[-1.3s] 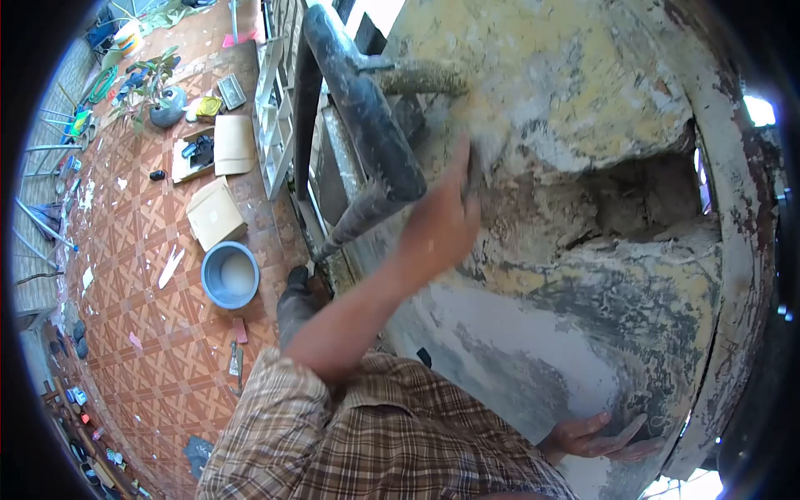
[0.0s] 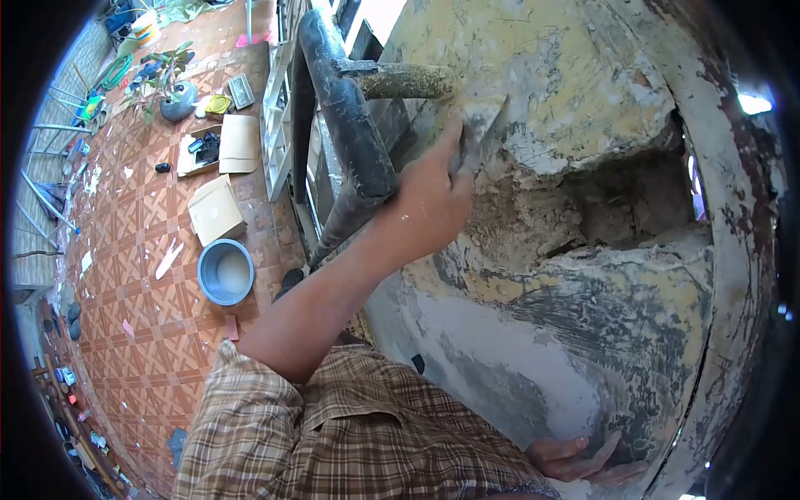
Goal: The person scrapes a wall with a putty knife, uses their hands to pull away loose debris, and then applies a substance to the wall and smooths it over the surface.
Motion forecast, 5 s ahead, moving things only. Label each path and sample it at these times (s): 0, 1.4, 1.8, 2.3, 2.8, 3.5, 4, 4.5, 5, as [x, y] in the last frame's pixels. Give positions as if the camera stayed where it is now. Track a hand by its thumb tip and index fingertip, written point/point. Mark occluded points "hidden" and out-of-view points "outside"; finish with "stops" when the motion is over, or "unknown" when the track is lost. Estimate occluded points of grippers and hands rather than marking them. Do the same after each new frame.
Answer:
metal putty knife with wooden handle: [471, 142] [458, 170] [424, 143] [436, 181] [437, 206] [427, 182] [421, 169] [420, 148] [420, 185]
left hand: [459, 179]/[453, 125] [450, 200]/[440, 151] [441, 192]/[430, 151] [432, 212]/[420, 174] [432, 228]/[421, 184] [429, 216]/[421, 175] [429, 201]/[417, 167] [432, 191]/[420, 155] [424, 219]/[416, 186]
right hand: [592, 441]/[624, 427] [588, 459]/[613, 441] [578, 451]/[602, 431] [581, 441]/[602, 418] [570, 436]/[589, 414] [565, 443]/[580, 420] [566, 436]/[581, 413] [612, 445]/[621, 425] [574, 440]/[587, 416]

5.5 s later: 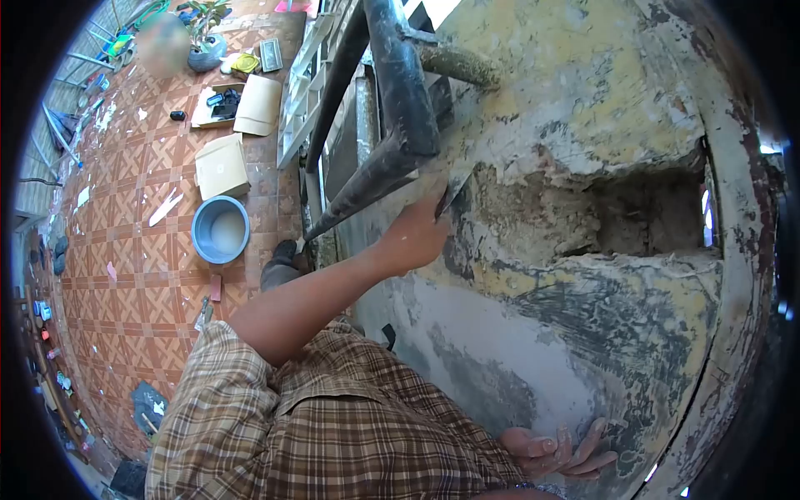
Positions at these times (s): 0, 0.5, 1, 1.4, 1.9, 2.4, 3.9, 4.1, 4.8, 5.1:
metal putty knife with wooden handle: [448, 192] [452, 194] [447, 194] [449, 177] [457, 178] [472, 195] [577, 99] [561, 55] outside outside
left hand: [444, 219]/[443, 184] [445, 218]/[445, 183] [439, 208]/[440, 173] [452, 195]/[442, 162] [450, 208]/[452, 168] [474, 242]/[473, 178] [556, 102]/[587, 45] [541, 83]/[552, 35] outside outside
right hand: [551, 443]/[566, 420] [552, 435]/[564, 412] [544, 439]/[553, 416] [533, 445]/[550, 426] [541, 441]/[552, 425] [553, 429]/[564, 418] [557, 427]/[562, 411] [556, 436]/[563, 418] [557, 423]/[570, 411] [574, 411]/[610, 421]

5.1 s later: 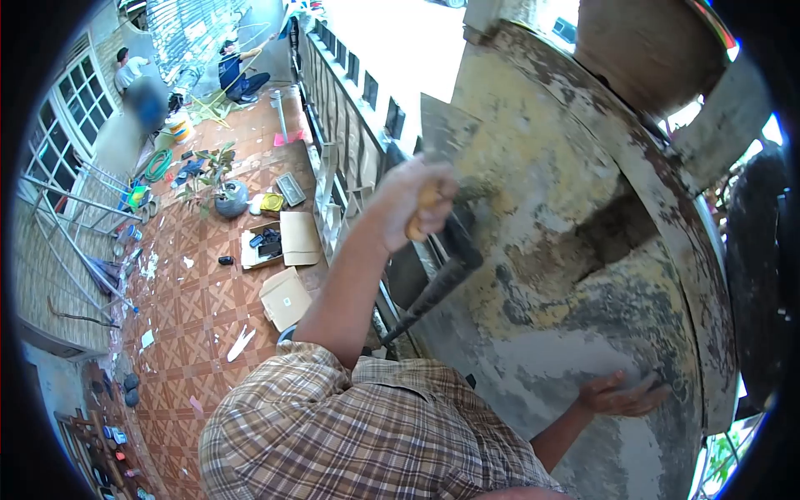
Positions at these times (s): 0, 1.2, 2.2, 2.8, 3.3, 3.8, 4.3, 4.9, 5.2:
metal putty knife with wooden handle: [439, 156] [542, 246] [508, 147] [506, 149] [513, 148] [524, 147] [511, 134] [516, 141] [514, 132]
left hand: [440, 167]/[442, 164] [477, 307]/[514, 251] [508, 156]/[479, 139] [502, 153]/[473, 139] [511, 159]/[479, 146] [525, 157]/[491, 141] [519, 147]/[485, 135] [519, 154]/[490, 139] [517, 138]/[494, 131]
right hand: [622, 372]/[652, 367] [562, 248]/[611, 235] [653, 344]/[670, 339] [650, 339]/[667, 333] [648, 337]/[665, 332] [637, 309]/[662, 304] [584, 303]/[619, 295] [514, 193]/[517, 163] [512, 179]/[520, 145]

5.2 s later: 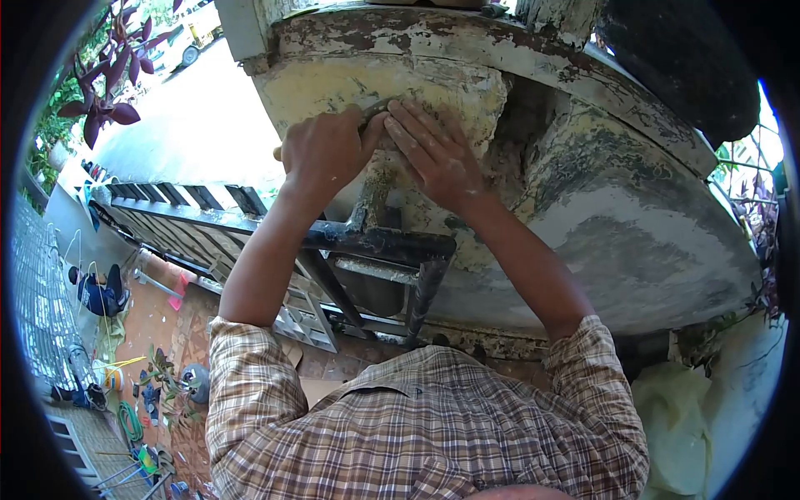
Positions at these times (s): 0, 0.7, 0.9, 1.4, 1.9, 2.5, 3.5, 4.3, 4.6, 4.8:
metal putty knife with wooden handle: [372, 116] [384, 111] [391, 104] [386, 107] [379, 109] [387, 109] [390, 114] [390, 105] stops
left hand: [382, 120]/[352, 131] [387, 115]/[355, 127] [401, 107]/[371, 115] [394, 108]/[355, 114] [386, 112]/[344, 121] [395, 111]/[352, 120] [399, 119]/[357, 127] [400, 107]/[361, 110] [400, 109]/[363, 105] [396, 103]/[356, 106]
right hand: [406, 156]/[391, 123] [413, 149]/[401, 119] [412, 146]/[406, 113] [434, 158]/[434, 125] [456, 115]/[484, 77] [468, 121]/[485, 78] [467, 131]/[484, 81] stops

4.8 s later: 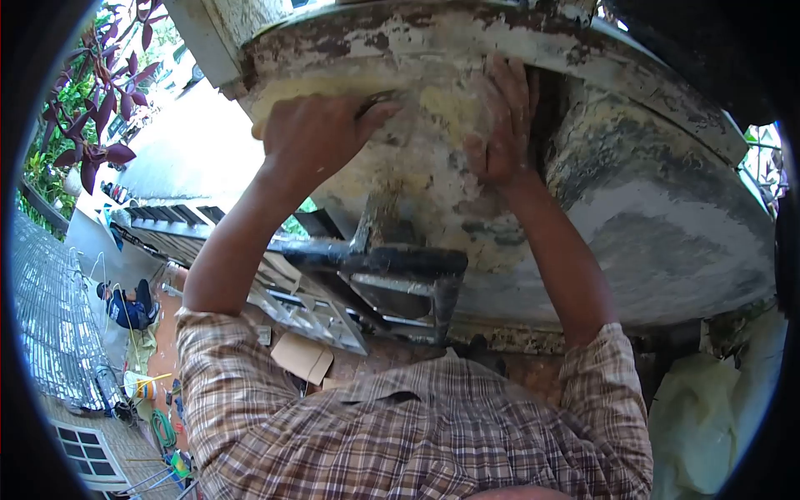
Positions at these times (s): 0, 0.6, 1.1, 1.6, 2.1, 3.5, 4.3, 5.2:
metal putty knife with wooden handle: [381, 109] [400, 111] [378, 150] [468, 193] [432, 152] [424, 139] [427, 145] [470, 162]
left hand: [385, 111]/[345, 118] [408, 116]/[365, 112] [381, 158]/[364, 154] [472, 259]/[430, 199] [450, 190]/[478, 204] [457, 183]/[491, 181] [458, 188]/[495, 190] [493, 184]/[446, 151]
right hand: [468, 135]/[474, 78] [468, 135]/[473, 78] [463, 141]/[483, 83] [478, 184]/[476, 161] [424, 142]/[430, 141] [419, 130]/[439, 144] [429, 138]/[449, 146] [673, 220]/[669, 199]

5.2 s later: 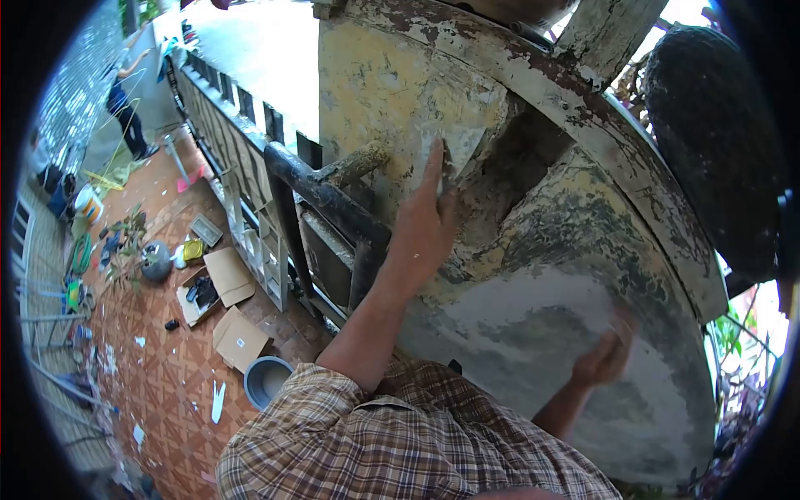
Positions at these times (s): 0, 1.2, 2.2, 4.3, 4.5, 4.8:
metal putty knife with wooden handle: [444, 162] [430, 120] [431, 135] [437, 131] [421, 115] [430, 122]
left hand: [452, 192]/[431, 144] [433, 159]/[420, 108] [427, 160]/[419, 110] [430, 160]/[418, 109] [421, 153]/[408, 104] [424, 153]/[411, 103]
right hand: [609, 332]/[616, 311] [631, 342]/[634, 332] [630, 342]/[634, 332] [635, 335]/[641, 322] [632, 342]/[637, 330] [628, 342]/[636, 330]

